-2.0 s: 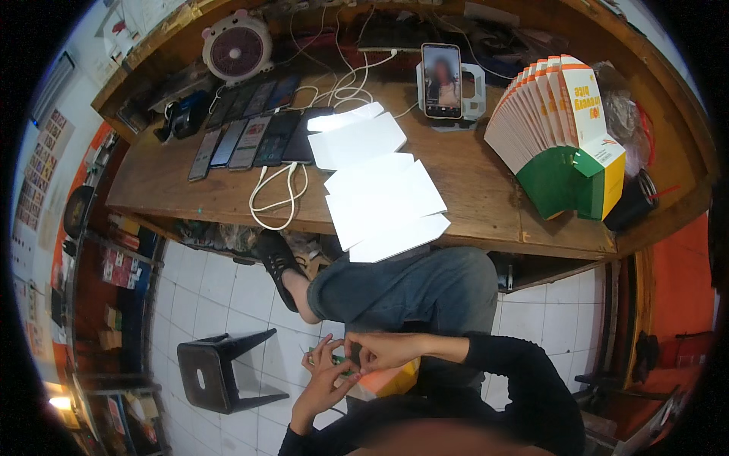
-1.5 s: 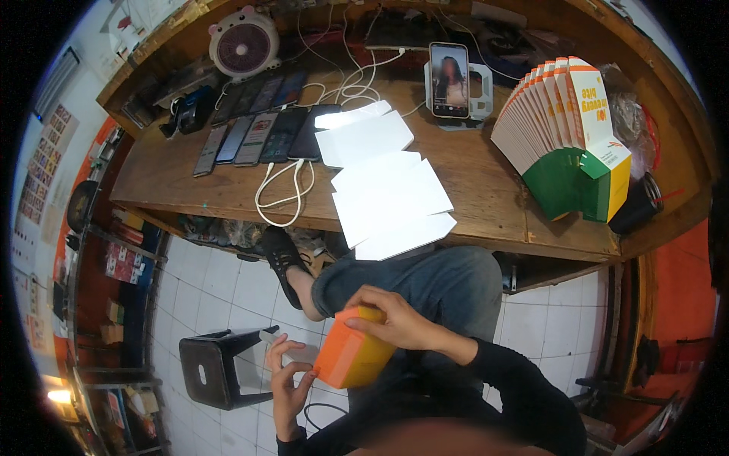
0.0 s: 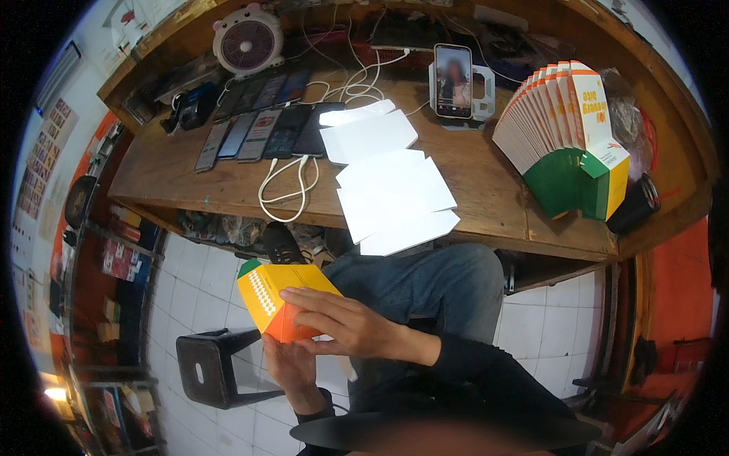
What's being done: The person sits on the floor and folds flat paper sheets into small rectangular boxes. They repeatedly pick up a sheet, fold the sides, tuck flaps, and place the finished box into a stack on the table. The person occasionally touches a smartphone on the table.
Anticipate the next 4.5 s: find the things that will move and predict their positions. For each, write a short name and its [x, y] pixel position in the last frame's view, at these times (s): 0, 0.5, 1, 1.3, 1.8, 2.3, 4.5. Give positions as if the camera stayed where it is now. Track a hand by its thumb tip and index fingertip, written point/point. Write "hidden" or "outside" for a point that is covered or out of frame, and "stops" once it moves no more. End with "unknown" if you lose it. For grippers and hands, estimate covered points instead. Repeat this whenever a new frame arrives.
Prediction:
printed orange, green and yellow paper box: [290, 310] [281, 332] [284, 326] [248, 284] [300, 313] [303, 310] [334, 362]
left hand: [260, 336]/[272, 305] [286, 341]/[268, 302] [285, 334]/[265, 303] [248, 343]/[245, 326] [229, 358]/[249, 360] [275, 358]/[268, 361] [286, 320]/[290, 312]
right hand: [301, 341]/[292, 317] [306, 330]/[289, 315] [314, 339]/[294, 323] [313, 338]/[285, 321] [322, 370]/[309, 362] [309, 352]/[307, 339] [321, 371]/[307, 353]

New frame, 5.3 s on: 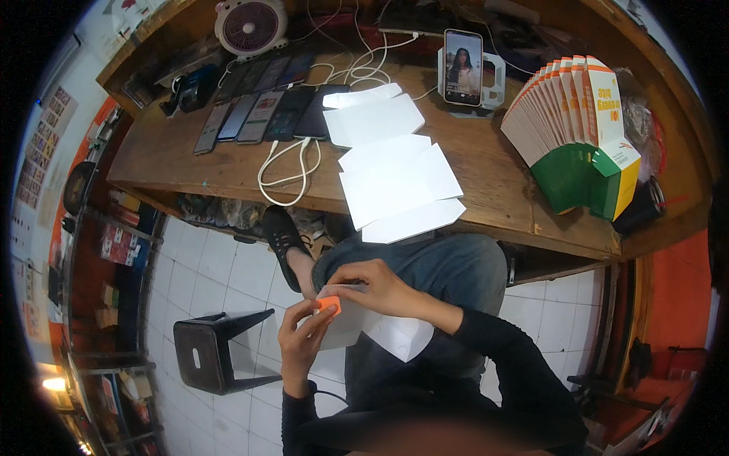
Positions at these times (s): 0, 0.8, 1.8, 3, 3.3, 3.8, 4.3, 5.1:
printed orange, green and yellow paper box: [362, 321] [366, 333] [348, 336] [337, 314] [329, 309] [308, 290] [371, 332] [485, 300]
left hand: [330, 320]/[330, 313] [334, 320]/[320, 317] [290, 323]/[293, 322] [299, 332]/[300, 331] [304, 332]/[303, 333] [312, 359]/[274, 317] [274, 370]/[329, 295] [483, 299]/[514, 255]
right hand: [333, 293]/[335, 287] [337, 311]/[337, 306] [337, 362]/[333, 353] [324, 345]/[320, 332] [326, 346]/[324, 332] [317, 349]/[304, 336] [384, 325]/[364, 295] [517, 266]/[481, 255]

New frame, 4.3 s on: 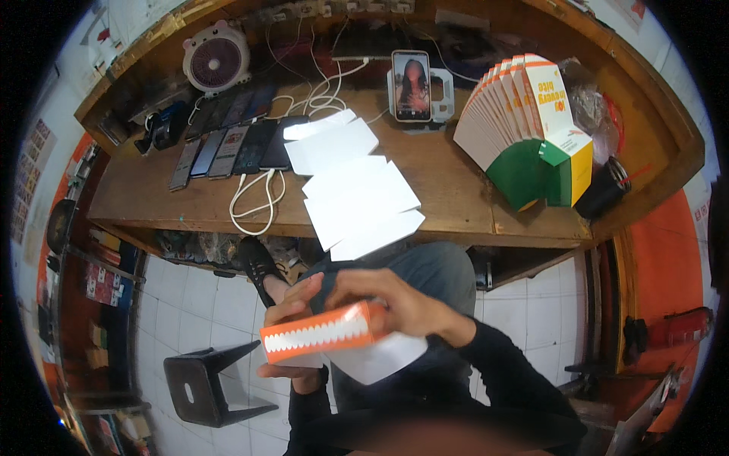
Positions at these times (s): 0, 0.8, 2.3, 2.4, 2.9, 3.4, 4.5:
printed orange, green and yellow paper box: [339, 340] [449, 300] [624, 220] [622, 184] [521, 133] [511, 140] [508, 159]
fanned stack of nested paper boxes: [518, 132] [518, 132] [518, 132] [518, 132] [503, 136] [496, 149] [497, 159]
left hand: [256, 383]/[299, 310] [447, 299]/[468, 254] [638, 241]/[652, 171] [637, 188]/[637, 139] [522, 96]/[521, 97] [496, 102]/[500, 99] [510, 134]/[510, 117]
right hand: [348, 330]/[329, 307] [475, 264]/[440, 260] [580, 243]/[625, 220] [585, 202]/[629, 173] [511, 155]/[522, 114] [512, 169]/[514, 114] [511, 130]/[519, 117]

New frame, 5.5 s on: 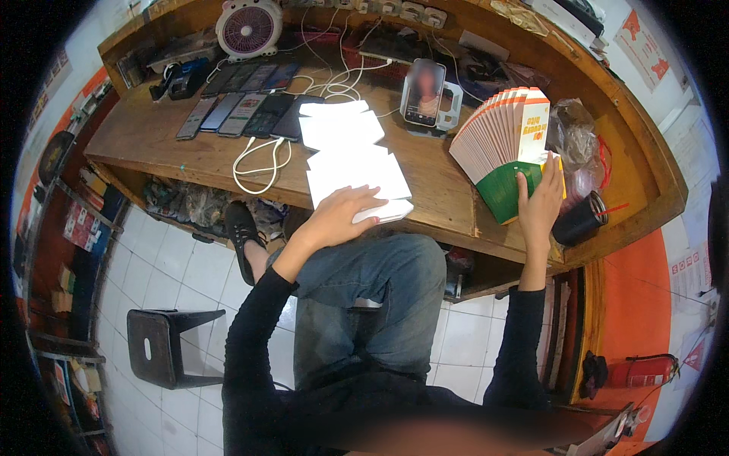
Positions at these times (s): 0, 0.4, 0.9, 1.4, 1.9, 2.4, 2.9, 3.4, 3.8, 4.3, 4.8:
printed orange, green and yellow paper box: [533, 154] [541, 154] [556, 163] stops
printed paper box blank with white inside: [353, 163] [353, 165] [353, 164] [286, 107] [294, 98] [380, 23] outside [230, 25] [272, 13] outside outside
left hand: [375, 221]/[383, 202] [374, 195]/[369, 190] [376, 202]/[370, 198] [287, 164]/[286, 137] [341, 132]/[355, 114] [361, 2]/outside outside [286, 28]/[268, 22] [291, 29]/[292, 20] outside outside
right hand: [521, 172]/[551, 153] [537, 171]/[563, 156] [483, 169]/[486, 151] [410, 79]/[426, 65] [337, 78]/[342, 57] [401, 37]/[401, 20] [425, 93]/[430, 99] [415, 36]/[420, 14] [316, 75]/[323, 31] [425, 85]/[426, 87] [350, 58]/[353, 23]

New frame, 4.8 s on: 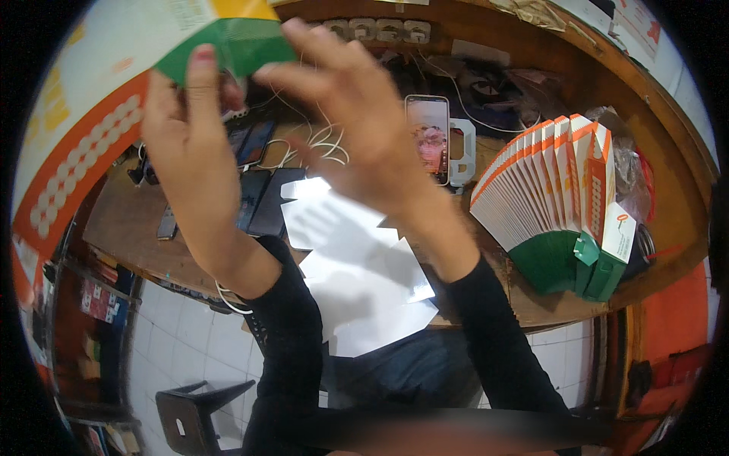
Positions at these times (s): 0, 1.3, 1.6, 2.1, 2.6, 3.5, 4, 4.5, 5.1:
printed paper box blank with white inside: [142, 51] [211, 11] [286, 3] [310, 78] [277, 107] [237, 276] [218, 347] [285, 363] [333, 393]
left hand: [203, 53]/[215, 49] [231, 24]/[224, 17] [298, 33]/[270, 12] [383, 71]/[358, 48] [342, 71]/[317, 52] [219, 289]/[211, 272] [228, 393]/[212, 380] [268, 413]/[226, 387] [292, 431]/[294, 419]
right hand: [303, 136]/[282, 86] [335, 107]/[340, 55] [330, 96]/[343, 60] [417, 49]/[424, 37] [399, 66]/[396, 35] [265, 223]/[259, 216] [421, 129]/[423, 115] [263, 440]/[245, 410] [320, 435]/[307, 420]

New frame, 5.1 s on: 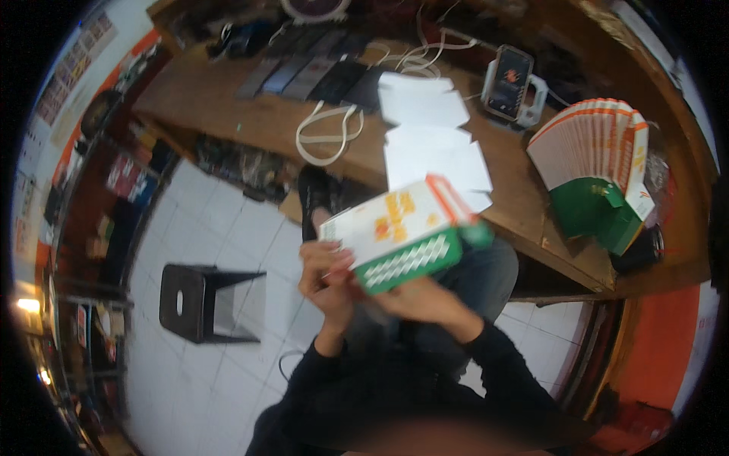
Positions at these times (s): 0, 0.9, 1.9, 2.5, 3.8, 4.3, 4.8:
printed paper box blank with white inside: [393, 242] [372, 299] [368, 330] [339, 288] [321, 229] [340, 215] [332, 210]
left hand: [344, 268]/[347, 261] [387, 316]/[385, 314] [409, 354]/[403, 338] [343, 305]/[340, 291] [312, 269]/[293, 252] [325, 261]/[306, 245] [323, 257]/[298, 241]
right hand: [360, 290]/[351, 272] [398, 321]/[400, 316] [515, 87]/[526, 71] [368, 292]/[369, 279] [497, 111]/[511, 91] [494, 111]/[507, 90] [509, 112]/[514, 99]

